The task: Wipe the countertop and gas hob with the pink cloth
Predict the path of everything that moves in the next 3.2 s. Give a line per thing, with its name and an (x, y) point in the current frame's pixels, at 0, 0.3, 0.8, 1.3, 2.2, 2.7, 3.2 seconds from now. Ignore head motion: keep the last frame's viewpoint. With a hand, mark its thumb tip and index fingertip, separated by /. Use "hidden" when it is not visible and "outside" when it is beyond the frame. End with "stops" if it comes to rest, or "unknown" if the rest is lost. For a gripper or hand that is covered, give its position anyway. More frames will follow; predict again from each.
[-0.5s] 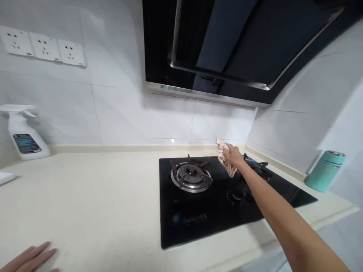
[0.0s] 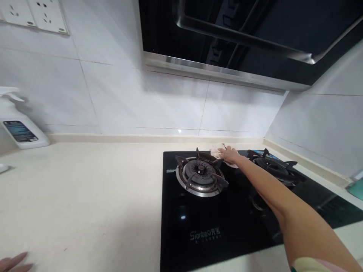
pink cloth: (220, 153) (227, 163) (234, 178) (232, 189) (243, 226) (232, 209) (236, 221)
right hand: (219, 156)/(219, 151) (225, 167)/(222, 162) (230, 186)/(229, 181) (225, 201)/(226, 193) (235, 218)/(246, 226) (227, 213)/(228, 196) (233, 224)/(235, 216)

